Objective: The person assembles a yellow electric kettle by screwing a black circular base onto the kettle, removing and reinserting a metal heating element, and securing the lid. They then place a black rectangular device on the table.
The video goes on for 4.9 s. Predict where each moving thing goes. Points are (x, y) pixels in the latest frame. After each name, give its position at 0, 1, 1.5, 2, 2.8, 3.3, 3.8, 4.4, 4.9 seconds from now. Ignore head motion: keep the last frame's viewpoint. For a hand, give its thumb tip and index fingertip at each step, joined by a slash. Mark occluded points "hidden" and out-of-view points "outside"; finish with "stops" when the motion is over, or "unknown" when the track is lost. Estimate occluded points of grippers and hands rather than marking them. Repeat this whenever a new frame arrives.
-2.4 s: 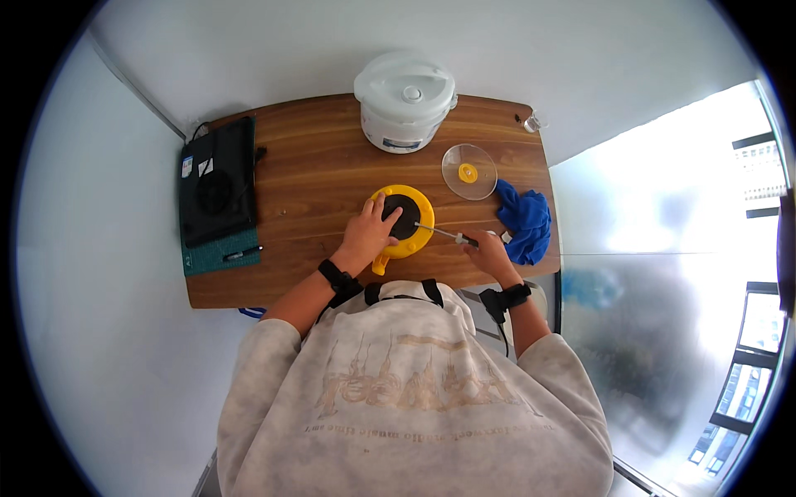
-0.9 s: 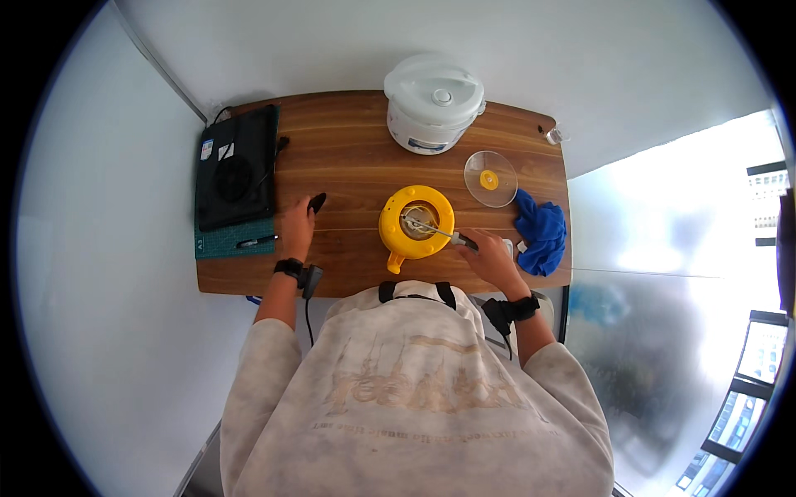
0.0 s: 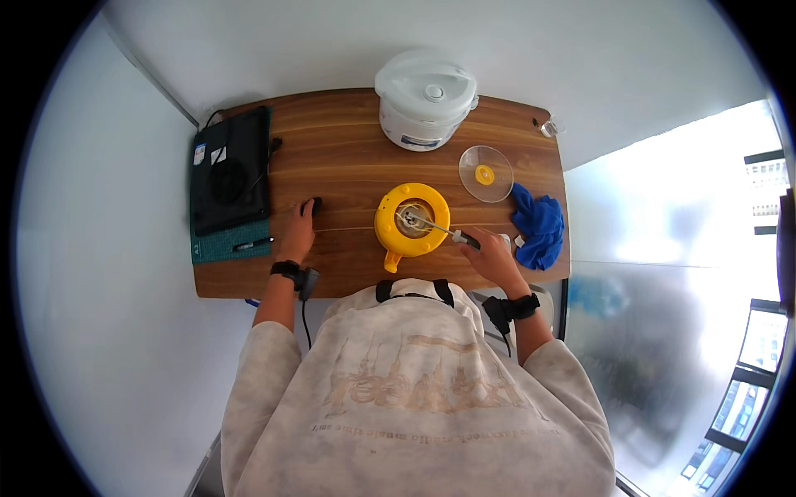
black circular base: (315, 205) (405, 242) (470, 233) (453, 240) (465, 229) stops
gray-handled screwdriver: (451, 232) (451, 238) (501, 231) (470, 231) (447, 224) (445, 226) (436, 226) (443, 229) (443, 230)
left hand: (307, 229)/(310, 201) (386, 224)/(393, 220) (381, 220)/(374, 204) (385, 224)/(366, 213) (394, 225)/(374, 208) (391, 224)/(372, 205) (383, 228)/(366, 212) (392, 229)/(372, 207) (382, 229)/(365, 208)
right hand: (461, 248)/(462, 232) (439, 253)/(438, 245) (488, 242)/(488, 240) (470, 244)/(474, 237) (445, 246)/(446, 205) (443, 246)/(444, 207) (436, 247)/(436, 209) (445, 250)/(444, 214) (444, 249)/(446, 211)

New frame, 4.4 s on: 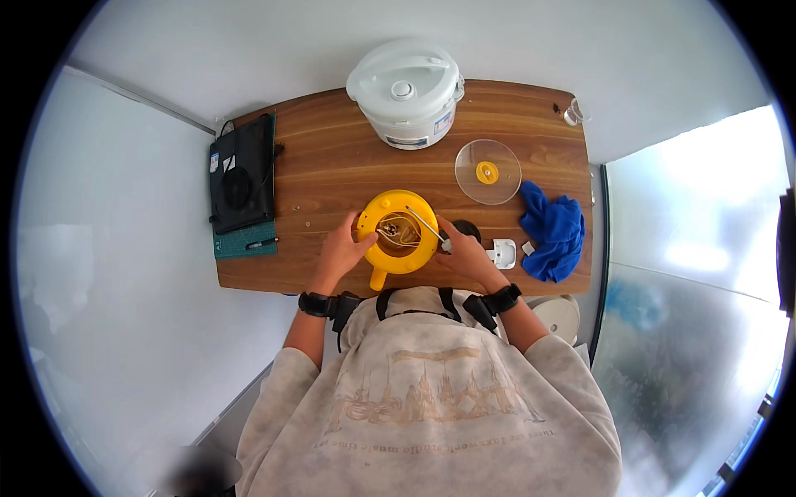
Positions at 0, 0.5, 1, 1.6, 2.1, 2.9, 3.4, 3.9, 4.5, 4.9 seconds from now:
black circular base: (464, 234) (464, 234) (464, 234) (464, 234) (461, 236) (458, 239) (457, 240) (437, 219) (401, 222) (402, 222)
gray-handled screwdriver: (437, 234) (435, 236) (430, 234) (432, 225) (441, 220) (469, 227) (476, 223) (475, 196) (425, 195) (418, 198)
right hand: (437, 256)/(440, 217) (435, 256)/(439, 215) (429, 256)/(435, 213) (424, 250)/(430, 213) (435, 240)/(435, 217) (469, 240)/(476, 225) (473, 240)/(480, 234) (461, 214)/(465, 209) (421, 210)/(426, 206) (421, 212)/(427, 205)

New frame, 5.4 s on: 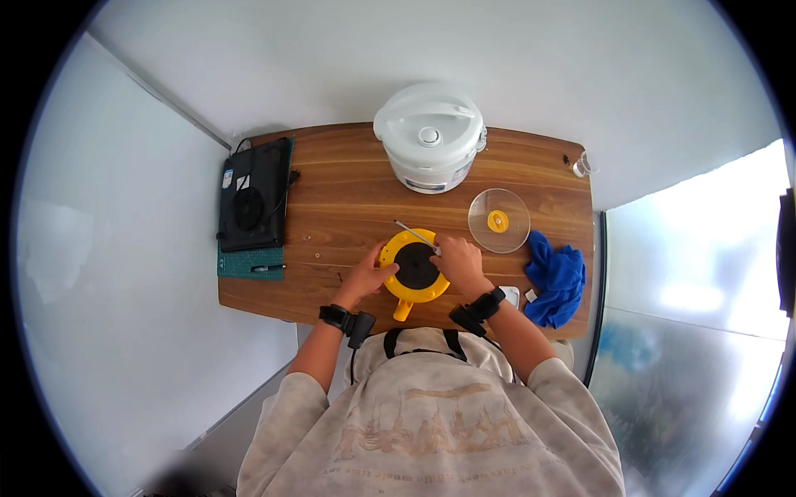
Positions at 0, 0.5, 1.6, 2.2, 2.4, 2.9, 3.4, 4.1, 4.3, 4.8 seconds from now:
gray-handled screwdriver: (428, 242) (431, 239) (430, 234) (433, 236) (435, 236) (446, 238) (482, 260) (457, 258) (439, 257) (434, 262)
small metal washer: (317, 255) (317, 255) (317, 255) (317, 255) (317, 255) (317, 255) (349, 260) (416, 269) (427, 274) (424, 272)
left hand: (397, 266)/(386, 244) (401, 266)/(386, 245) (404, 271)/(389, 250) (403, 269)/(390, 249) (400, 272)/(385, 252) (336, 274)/(332, 270) (324, 259)/(321, 256) (411, 269)/(410, 267) (423, 270)/(422, 267) (419, 271)/(418, 267)
right hand: (433, 260)/(438, 246) (431, 260)/(440, 235) (435, 263)/(438, 235) (436, 261)/(437, 233) (437, 261)/(439, 231) (438, 257)/(442, 229) (472, 275)/(479, 251) (448, 280)/(450, 263) (430, 278)/(431, 268) (428, 276)/(430, 267)

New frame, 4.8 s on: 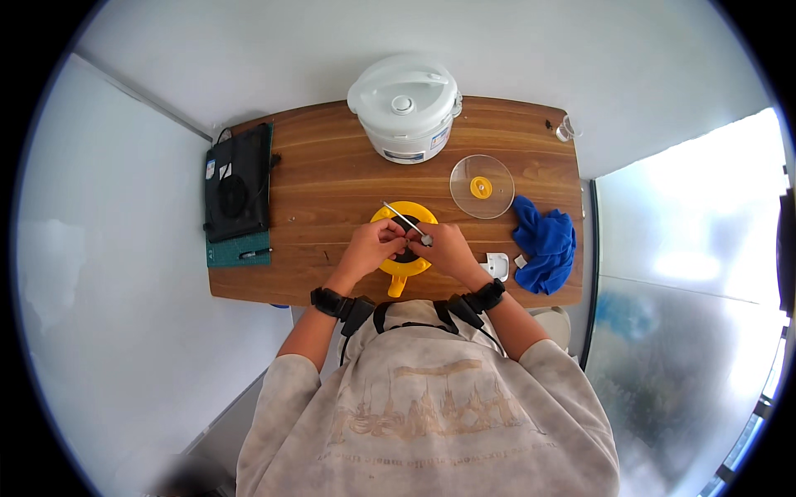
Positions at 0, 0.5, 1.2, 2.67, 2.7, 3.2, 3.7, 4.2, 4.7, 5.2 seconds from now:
gray-handled screwdriver: (417, 230) (417, 230) (405, 233) (422, 232) (423, 231) (431, 230) (445, 235) stops
small dark screw: (326, 255) (326, 255) (326, 255) hidden hidden hidden (403, 237) stops
left hand: (403, 240)/(401, 237) (394, 234)/(396, 230) (393, 246)/(397, 239) (332, 256)/(326, 255) (333, 256)/(327, 256) (362, 230)/(360, 224) (399, 239)/(400, 231) stops
right hand: (412, 245)/(414, 236) (416, 242)/(419, 235) (410, 243)/(414, 235) (424, 245)/(426, 233) (424, 245)/(426, 233) (427, 248)/(431, 235) (440, 251)/(444, 230) stops

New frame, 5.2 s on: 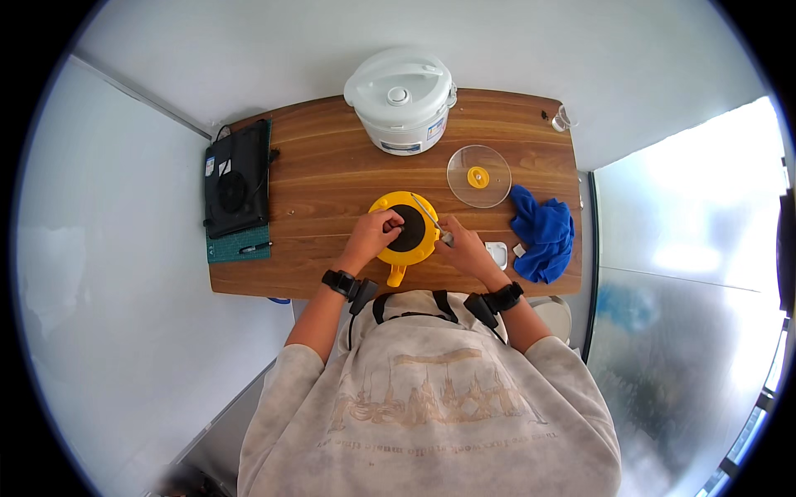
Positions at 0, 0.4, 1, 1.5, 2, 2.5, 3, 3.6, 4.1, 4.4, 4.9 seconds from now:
gray-handled screwdriver: (438, 226) (438, 227) (437, 228) (437, 230) (440, 228) (447, 222) (442, 217) (422, 219) (422, 217) (418, 212) (417, 213)
right hand: (436, 243)/(440, 223) (435, 244)/(440, 225) (436, 244)/(440, 225) (435, 246)/(439, 225) (440, 247)/(445, 222) (453, 236)/(455, 219) (452, 227)/(461, 204) (423, 222)/(427, 199) (415, 218)/(423, 198) (409, 217)/(424, 198) (407, 219)/(422, 203)

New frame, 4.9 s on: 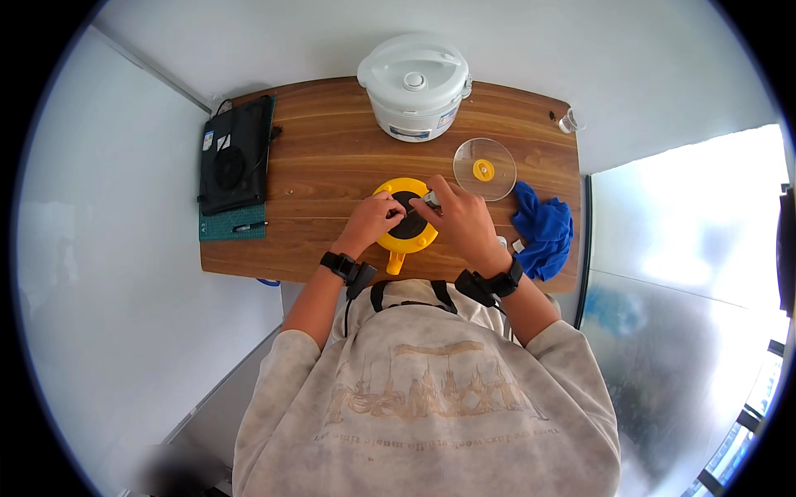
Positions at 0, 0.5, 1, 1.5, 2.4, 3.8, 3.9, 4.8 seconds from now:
right hand: (415, 206)/(432, 191) (412, 206)/(430, 191) (410, 208)/(427, 191) (408, 211)/(427, 195) (419, 206)/(436, 187) (421, 200)/(441, 188) (418, 206)/(436, 191) (414, 213)/(419, 201)

